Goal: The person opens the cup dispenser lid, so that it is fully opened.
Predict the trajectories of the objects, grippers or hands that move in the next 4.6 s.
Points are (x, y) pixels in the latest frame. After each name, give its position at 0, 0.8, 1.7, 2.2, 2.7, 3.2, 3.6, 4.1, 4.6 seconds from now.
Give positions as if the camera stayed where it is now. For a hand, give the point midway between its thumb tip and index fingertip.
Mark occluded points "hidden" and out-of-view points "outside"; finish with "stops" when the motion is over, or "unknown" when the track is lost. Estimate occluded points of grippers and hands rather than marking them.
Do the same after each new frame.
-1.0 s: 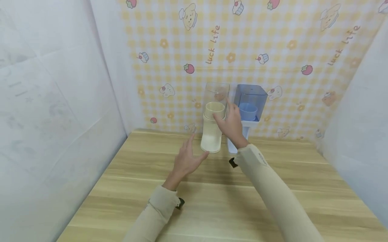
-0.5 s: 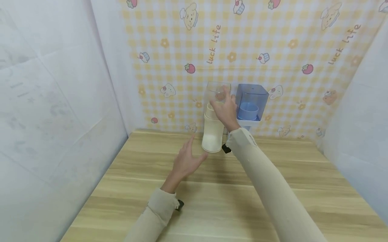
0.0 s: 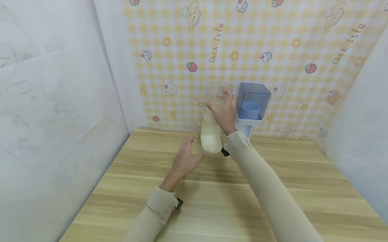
cream cup dispenser body: (210, 128) (209, 138) (212, 161) (214, 170) stops
clear plastic dispenser lid: (216, 99) (216, 106) (220, 127) (223, 137) stops
left hand: (198, 144) (195, 145) (195, 145) (205, 152) (209, 155) (209, 156) stops
right hand: (213, 95) (217, 103) (230, 124) (233, 129) (228, 132) (227, 132) (229, 134) (227, 133) (228, 130)

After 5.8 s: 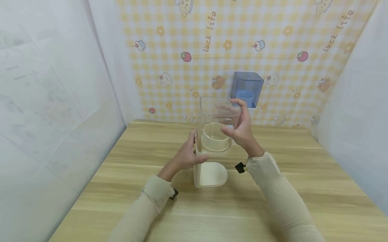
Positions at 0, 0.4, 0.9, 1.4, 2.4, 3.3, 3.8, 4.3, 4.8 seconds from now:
clear plastic dispenser lid: (218, 121) (218, 121) (218, 120) (218, 120) (220, 120) (235, 113) (266, 114) (278, 122) (274, 131)
right hand: (225, 114) (225, 116) (225, 110) (225, 114) (226, 113) (244, 102) (277, 105) (288, 117) (283, 122)

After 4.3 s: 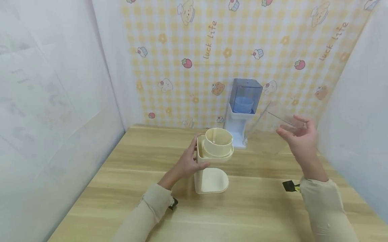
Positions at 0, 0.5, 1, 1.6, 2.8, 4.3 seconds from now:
clear plastic dispenser lid: (277, 127) (273, 137) (270, 137) (267, 133) (266, 130) (263, 128)
right hand: (286, 122) (281, 128) (278, 128) (274, 128) stops

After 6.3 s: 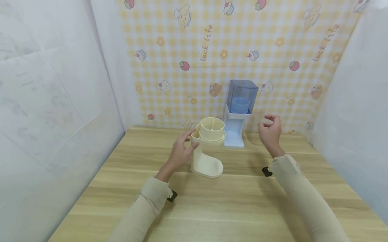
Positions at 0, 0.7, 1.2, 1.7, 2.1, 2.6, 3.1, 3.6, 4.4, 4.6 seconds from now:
cream cup dispenser body: (206, 147) (203, 145) (204, 143) (204, 142) (204, 139) (203, 135) (203, 129) (203, 124) stops
left hand: (195, 137) (190, 135) (195, 131) (199, 128) (199, 126) (198, 123) (197, 118) (197, 115) stops
right hand: (263, 120) (261, 121) (260, 121) (257, 117) (254, 112) (255, 111) (255, 111) (253, 111) (251, 101) (250, 98)

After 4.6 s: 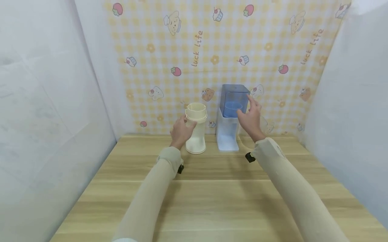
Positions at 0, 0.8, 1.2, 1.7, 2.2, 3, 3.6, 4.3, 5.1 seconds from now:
light blue cup dispenser body: (229, 125) (229, 125) (229, 127) (227, 128) (227, 134) (227, 152) (225, 161) (217, 175) (220, 176)
translucent blue dispenser lid: (234, 101) (235, 102) (235, 103) (234, 103) (234, 107) (235, 121) (230, 129) (224, 140) (224, 140)

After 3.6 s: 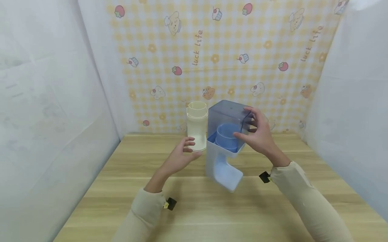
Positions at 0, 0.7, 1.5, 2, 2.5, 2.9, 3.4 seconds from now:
light blue cup dispenser body: (222, 156) (215, 169) (218, 170) (218, 172) (217, 168) (214, 167) (210, 161)
translucent blue dispenser lid: (229, 125) (222, 136) (222, 135) (212, 134) (236, 127) (267, 135) (265, 145)
left hand: (196, 146) (204, 148) (208, 149) (214, 154) (208, 151) (204, 148) (201, 143)
right hand: (238, 120) (234, 127) (228, 132) (221, 138) (246, 124) (273, 127) (268, 140)

